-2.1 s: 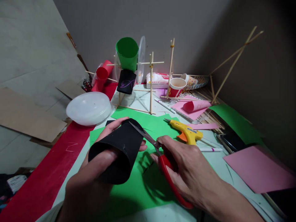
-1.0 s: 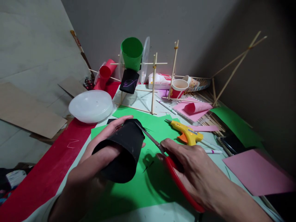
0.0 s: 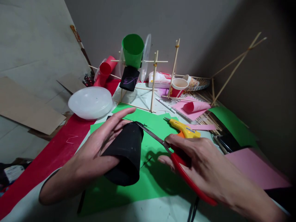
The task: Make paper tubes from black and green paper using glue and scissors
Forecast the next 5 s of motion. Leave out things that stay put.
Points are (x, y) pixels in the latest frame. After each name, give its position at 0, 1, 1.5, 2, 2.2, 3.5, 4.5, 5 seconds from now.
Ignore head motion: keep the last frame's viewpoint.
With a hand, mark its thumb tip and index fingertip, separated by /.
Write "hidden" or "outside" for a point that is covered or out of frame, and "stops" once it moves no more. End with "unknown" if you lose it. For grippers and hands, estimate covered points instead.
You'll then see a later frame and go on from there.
black paper tube: (124, 154) (121, 160) (122, 163) (122, 165) (122, 166) (120, 139) (126, 131) (116, 138)
red-handled scissors: (175, 157) (175, 160) (175, 160) (177, 161) (174, 160) (154, 144) (161, 152) (161, 152)
left hand: (133, 147)/(133, 111) (125, 158)/(135, 115) (128, 155)/(136, 116) unknown
right hand: (159, 155)/(174, 162) (156, 161)/(171, 164) (156, 167)/(171, 164) (158, 168)/(174, 167) (156, 170)/(170, 164) (159, 150)/(155, 143) (130, 143)/(133, 144) (113, 157)/(124, 162)

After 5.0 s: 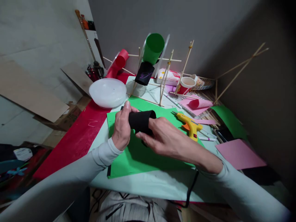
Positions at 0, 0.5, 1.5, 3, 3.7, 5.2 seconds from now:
black paper tube: (141, 121) (143, 119) (140, 124) (147, 117) (152, 120) (163, 108)
left hand: (128, 98)/(138, 113) (133, 97)/(142, 111) (135, 102)/(142, 116) unknown
right hand: (138, 135)/(152, 136) (143, 132)/(140, 133) (140, 145)/(141, 137) (159, 126)/(155, 128) (171, 122)/(170, 96) (209, 114)/(205, 112)

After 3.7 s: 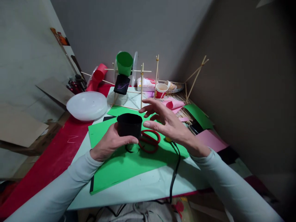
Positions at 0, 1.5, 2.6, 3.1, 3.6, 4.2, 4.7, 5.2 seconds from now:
black paper tube: (129, 126) (141, 113) (136, 107) stops
red-handled scissors: (147, 140) (147, 140) (147, 140) (147, 140) (147, 140) (146, 139) (181, 108) (193, 103)
green paper sheet: (116, 162) (116, 162) (116, 162) (116, 162) (116, 162) (116, 162) (116, 162) (121, 157)
curved black paper scrap: (128, 149) (128, 149) (128, 149) (128, 149) (128, 149) (121, 148) (115, 146) hidden
left hand: (141, 138)/(138, 123) (124, 119)/(122, 115) (140, 108)/(135, 108) (134, 108)/(132, 103) (127, 119)/(125, 121) (131, 153)/(129, 158) (127, 157)/(127, 149) (147, 219)/(153, 196)
right hand: (140, 126)/(140, 103) (171, 114)/(169, 113) (159, 145)/(163, 154) (158, 144)/(162, 152) (151, 144)/(152, 143) (153, 143)/(151, 140) (177, 121)/(187, 114) (184, 114)/(192, 111)

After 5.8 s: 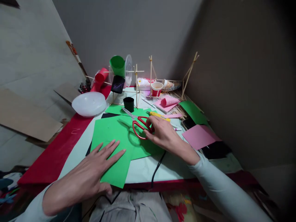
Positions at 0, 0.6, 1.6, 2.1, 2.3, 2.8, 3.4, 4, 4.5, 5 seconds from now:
black paper tube: (129, 104) (129, 104) (124, 122) (122, 123) (120, 122) (123, 125) (127, 122) (134, 115) (126, 113) (123, 119)
red-handled scissors: (138, 123) (134, 134) stops
green paper sheet: (112, 148) (108, 139) (113, 145) stops
left hand: (114, 186)/(124, 148) (110, 160)/(117, 135) (119, 108)/(130, 117) (119, 109)/(129, 116) (116, 109)/(128, 116) (123, 112)/(132, 118) (121, 109)/(133, 116) (131, 126)/(123, 105) (123, 111)/(128, 113) (127, 122)/(131, 121)
right hand: (145, 132)/(147, 130) (135, 117)/(134, 116) (126, 114)/(130, 117) (133, 105)/(132, 104) (134, 103)/(135, 103) (126, 114)/(128, 113) (132, 109)/(135, 115) (137, 104)/(146, 112) (141, 94)/(142, 99) (128, 112)/(128, 109)

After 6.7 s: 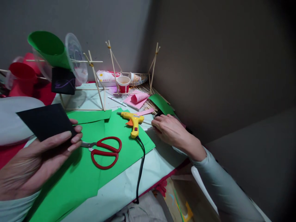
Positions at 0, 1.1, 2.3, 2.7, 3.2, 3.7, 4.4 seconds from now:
black paper tube: (50, 125) (53, 127) (79, 131) stops
left hand: (71, 142)/(75, 124) (46, 118)/(76, 123) (74, 123)/(92, 128) (76, 124)/(93, 127) (76, 124)/(94, 128) (74, 125)/(91, 127) (74, 126)/(91, 130)
right hand: (157, 127)/(156, 130) (103, 118)/(89, 114) (100, 140)/(95, 136) (97, 141)/(96, 137) (99, 137)/(95, 134) (99, 138)/(95, 135) (101, 137)/(97, 136)

